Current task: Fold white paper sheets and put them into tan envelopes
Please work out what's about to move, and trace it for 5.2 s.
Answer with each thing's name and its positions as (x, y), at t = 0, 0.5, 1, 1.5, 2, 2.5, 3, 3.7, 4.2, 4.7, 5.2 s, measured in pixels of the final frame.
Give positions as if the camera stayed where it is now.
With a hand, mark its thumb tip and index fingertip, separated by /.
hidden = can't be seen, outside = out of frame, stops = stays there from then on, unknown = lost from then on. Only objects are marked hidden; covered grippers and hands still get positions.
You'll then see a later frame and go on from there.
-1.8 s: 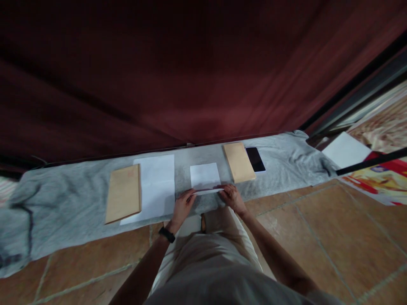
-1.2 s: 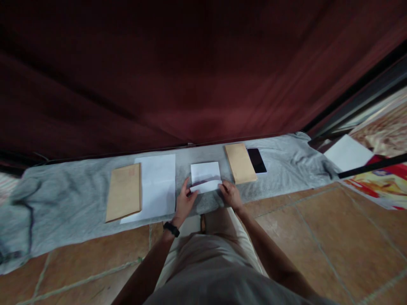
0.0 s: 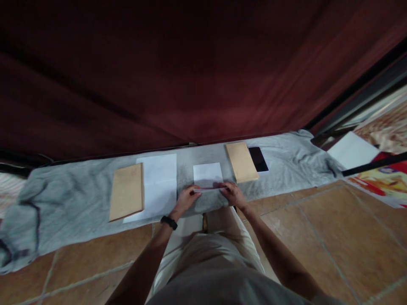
left hand: (199, 194)/(201, 190) (197, 184)/(196, 180) (197, 181)/(193, 173) (197, 177)/(193, 169) (197, 175)/(191, 167) (197, 174)/(190, 167) (207, 176)/(206, 167) (204, 179)/(205, 169) (201, 179)/(196, 169) (210, 188)/(203, 177) (207, 190)/(206, 179)
right hand: (221, 189)/(219, 189) (221, 181)/(221, 180) (220, 177)/(221, 172) (219, 173)/(221, 168) (218, 171)/(222, 167) (209, 177)/(211, 168) (210, 178)/(211, 168) (206, 174)/(207, 166) (212, 174)/(215, 165) (212, 174)/(216, 165) (209, 186)/(209, 176)

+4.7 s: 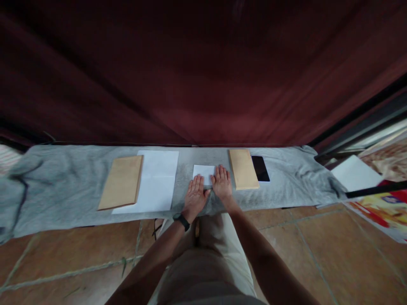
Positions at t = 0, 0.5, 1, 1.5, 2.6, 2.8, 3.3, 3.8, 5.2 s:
folded white paper sheet: (207, 175) (208, 175) (207, 175) (207, 176) (207, 184) (207, 179) stops
left hand: (208, 191)/(203, 178) (205, 192)/(205, 181) (204, 194)/(198, 181) (198, 193)/(197, 182) (196, 185)/(195, 178) (193, 178)/(192, 167) (193, 177)/(190, 164) (209, 185)/(207, 175) (202, 186)/(198, 174)
right hand: (212, 177)/(217, 168) (208, 188)/(209, 179) (213, 189)/(217, 179) (214, 186)/(210, 181) (223, 184)/(224, 185) (221, 185)/(222, 186) (214, 185)/(214, 176) (209, 187)/(209, 176) (211, 184)/(216, 174)

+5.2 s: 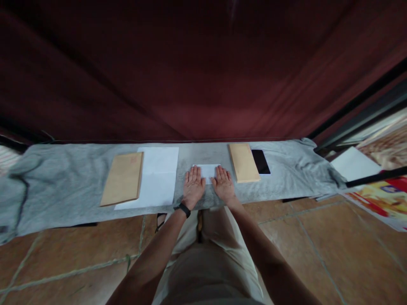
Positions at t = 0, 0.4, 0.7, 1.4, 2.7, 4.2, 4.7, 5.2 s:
left hand: (203, 180)/(199, 169) (210, 178)/(210, 168) (208, 177)/(205, 167) (204, 178)/(201, 168) (205, 185)/(209, 178) (196, 181)/(191, 172) (196, 183)/(192, 174) (215, 179)/(214, 170)
right hand: (212, 179)/(216, 168) (215, 179)/(217, 169) (215, 179)/(217, 169) (209, 177)/(211, 167) (221, 177)/(218, 170) (222, 177)/(222, 169) (206, 187)/(207, 177) (212, 189)/(211, 178)

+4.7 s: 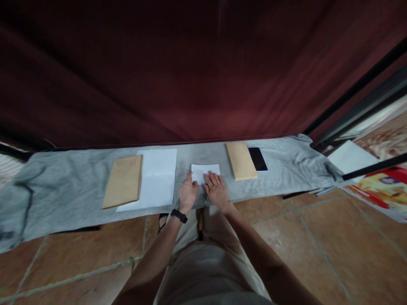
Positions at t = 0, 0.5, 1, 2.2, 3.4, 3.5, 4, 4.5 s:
folded white paper sheet: (205, 174) (205, 174) (205, 173) (205, 175) (205, 173) (205, 172) (208, 166) (209, 171)
left hand: (194, 183)/(191, 174) (213, 178)/(212, 170) (202, 180)/(200, 170) (200, 182)/(195, 172) (200, 177)/(200, 181) (202, 179)/(201, 182) (194, 183)/(198, 169) (197, 181)/(194, 172)
right hand: (205, 186)/(205, 176) (211, 188)/(209, 177) (207, 177)/(206, 169) (213, 177)/(213, 169) (214, 176)/(217, 178) (214, 176)/(217, 177) (214, 174)/(214, 170) (217, 173)/(218, 175)

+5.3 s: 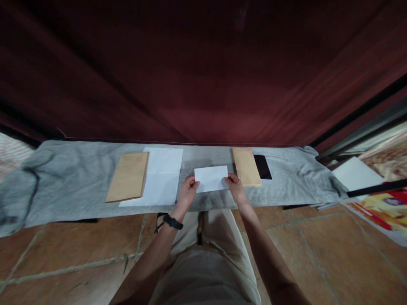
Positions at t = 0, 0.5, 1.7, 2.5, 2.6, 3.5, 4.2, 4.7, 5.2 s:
left hand: (199, 182)/(198, 179) (218, 190)/(217, 179) (212, 192)/(212, 180) (209, 190)/(205, 178) (208, 190)/(204, 178) (200, 180)/(201, 171) (207, 190)/(206, 179) (206, 192)/(214, 186) (205, 175)/(205, 175)
right hand: (225, 178)/(224, 178) (225, 180)/(224, 178) (215, 187)/(217, 176) (217, 190)/(226, 180) (218, 190)/(226, 180) (213, 187)/(213, 178) (217, 191)/(219, 180) (219, 191)/(220, 180) (228, 176)/(225, 174)

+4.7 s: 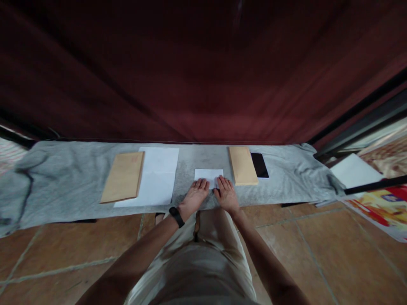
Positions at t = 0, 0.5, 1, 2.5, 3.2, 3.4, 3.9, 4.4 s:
left hand: (203, 191)/(210, 185) (201, 174)/(201, 174) (200, 173)/(201, 173) (210, 189)/(206, 177) (201, 180)/(205, 176) (199, 174)/(202, 174) (201, 191)/(205, 189) (200, 200)/(202, 189)
right hand: (215, 190)/(217, 179) (224, 175)/(221, 173) (211, 182)/(209, 173) (214, 187)/(217, 176) (217, 179)/(214, 173) (219, 172)/(216, 173) (224, 189)/(217, 186) (203, 186)/(203, 176)

